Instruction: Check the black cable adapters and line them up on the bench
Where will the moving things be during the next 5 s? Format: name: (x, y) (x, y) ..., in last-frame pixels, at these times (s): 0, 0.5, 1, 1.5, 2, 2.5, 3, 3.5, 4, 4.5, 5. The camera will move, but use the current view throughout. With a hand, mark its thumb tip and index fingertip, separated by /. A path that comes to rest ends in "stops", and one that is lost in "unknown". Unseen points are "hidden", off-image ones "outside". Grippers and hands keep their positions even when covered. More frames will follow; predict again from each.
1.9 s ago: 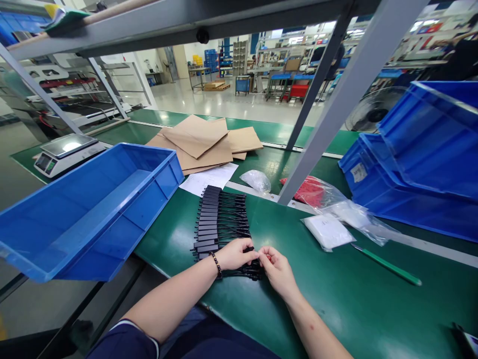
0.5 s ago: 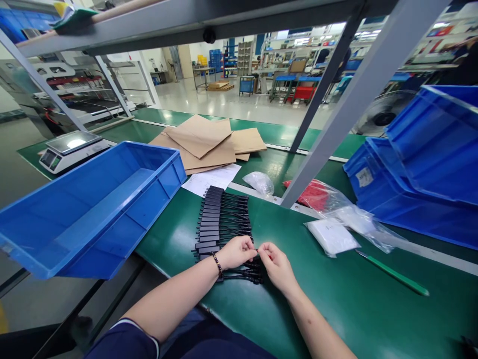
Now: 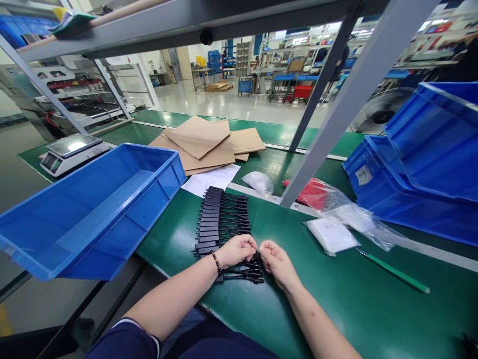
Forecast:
black cable adapters: (235, 267) (228, 275) stops
black cable adapters: hidden hidden (227, 256) (228, 260) (235, 259) stops
left hand: (256, 250)/(256, 252) (242, 234)/(249, 235) (236, 250)/(243, 249) (257, 248)/(258, 246) (253, 248)/(257, 248) (258, 247)/(254, 251) (255, 244)/(256, 243) (252, 239)/(255, 246) (256, 245)/(251, 246) (252, 239)/(254, 244) (251, 235)/(253, 245)
right hand: (261, 246)/(262, 252) (274, 242)/(274, 238) (275, 241)/(277, 244) (265, 239)/(265, 241) (261, 243)/(262, 247) (257, 243)/(260, 249) (269, 238)/(267, 235) (261, 241)/(261, 243) (255, 242)/(258, 248) (265, 240)/(267, 240) (272, 233)/(267, 236)

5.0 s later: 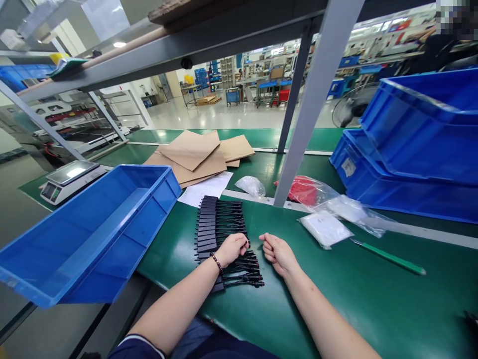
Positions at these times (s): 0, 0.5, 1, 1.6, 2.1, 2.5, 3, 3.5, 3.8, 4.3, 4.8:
left hand: (246, 239)/(249, 248) (236, 232)/(242, 231) (232, 245)/(238, 238) (232, 247)/(240, 241) (236, 249)/(241, 246) (255, 245)/(254, 247) (251, 243)/(250, 241) (254, 244)/(249, 245) (251, 241)/(251, 242) (251, 237)/(252, 239) (246, 237)/(247, 236)
right hand: (265, 234)/(262, 238) (263, 239)/(261, 237) (263, 237)/(265, 240) (261, 239)/(262, 241) (261, 238)/(262, 243) (258, 240)/(259, 241) (253, 240)/(255, 245) (251, 240)/(256, 247) (253, 239)/(254, 245) (262, 234)/(262, 237) (253, 231)/(253, 231)

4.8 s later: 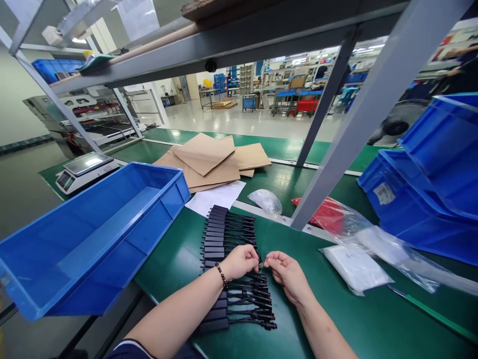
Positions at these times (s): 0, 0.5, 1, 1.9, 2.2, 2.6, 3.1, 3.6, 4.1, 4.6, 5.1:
left hand: (257, 264)/(258, 262) (265, 267)/(258, 267) (261, 265)/(260, 265) (234, 240)/(238, 243) (243, 260)/(249, 258) (245, 259)/(248, 256) (265, 258)/(266, 251) (264, 255)/(263, 254) (262, 255)/(260, 256) (263, 254)/(261, 256) (260, 255)/(263, 252)
right hand: (267, 259)/(266, 259) (262, 263)/(265, 270) (264, 264)/(265, 265) (282, 281)/(286, 290) (281, 245)/(283, 252) (273, 248)/(271, 246) (268, 252)/(268, 250) (263, 256)/(265, 256) (260, 262)/(263, 258) (263, 251)/(264, 257) (264, 249)/(265, 255)

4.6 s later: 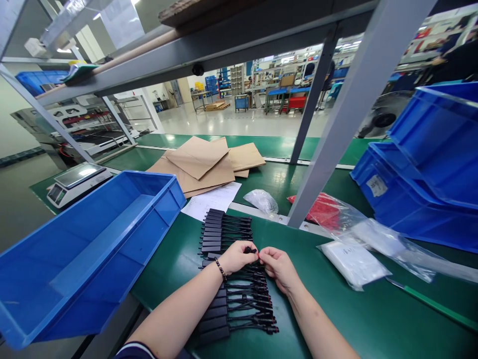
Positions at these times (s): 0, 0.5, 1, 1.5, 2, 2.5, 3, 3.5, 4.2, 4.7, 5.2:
left hand: (260, 256)/(258, 258) (257, 256)/(260, 253) (260, 255)/(256, 259) (257, 247)/(259, 253) (253, 247)/(256, 255) (253, 254)/(252, 254) (253, 252)/(255, 254) (243, 239)/(249, 237) (239, 251)/(242, 252) (237, 254)/(243, 255) (251, 252)/(257, 244)
right hand: (260, 252)/(262, 258) (261, 250)/(262, 256) (258, 252)/(260, 259) (268, 246)/(268, 248) (261, 249)/(262, 253) (255, 252)/(257, 257) (258, 251)/(260, 256) (271, 243)/(269, 243) stops

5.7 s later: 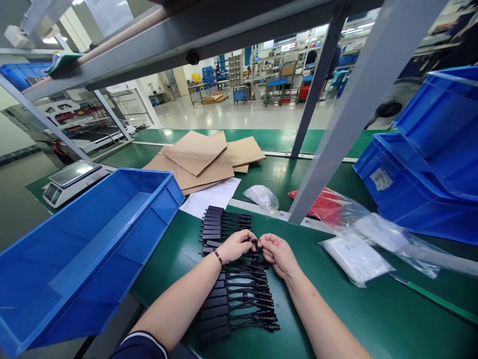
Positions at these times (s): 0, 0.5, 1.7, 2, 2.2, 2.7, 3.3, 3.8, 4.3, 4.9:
left hand: (254, 244)/(257, 242) (254, 245)/(255, 243) (254, 245)/(252, 244) (255, 244)/(252, 249) (254, 243)/(253, 247) (253, 239)/(256, 239) (253, 241)/(250, 246) (253, 245)/(251, 246) (245, 235)/(248, 230) (245, 236)/(249, 231)
right hand: (261, 241)/(262, 242) (259, 241)/(261, 242) (256, 241)/(257, 244) (255, 242)/(258, 248) (253, 241)/(257, 248) (261, 236)/(261, 240) (254, 241)/(256, 247) (252, 241)/(256, 249) (247, 253)/(243, 257) (244, 256)/(244, 259)

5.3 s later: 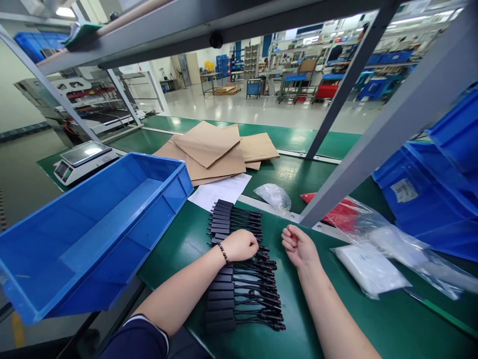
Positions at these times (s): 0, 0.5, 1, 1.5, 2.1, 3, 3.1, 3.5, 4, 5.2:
black cable adapters: (229, 225) (229, 231) (233, 233) stops
left hand: (257, 245)/(258, 250) (242, 225)/(243, 226) (249, 237)/(255, 236) (268, 234)/(268, 238) (270, 236)/(265, 239) (268, 231)/(268, 235) (269, 233)/(268, 234) (264, 233)/(267, 232) (263, 232)/(266, 231) (267, 237)/(265, 237)
right hand: (289, 226)/(293, 233) (283, 229)/(283, 231) (278, 230)/(279, 232) (275, 231)/(275, 237) (270, 232)/(272, 240) (280, 227)/(279, 229) (281, 226)/(278, 231) (277, 229)/(277, 229) (274, 231)/(273, 233) (267, 234)/(268, 238)

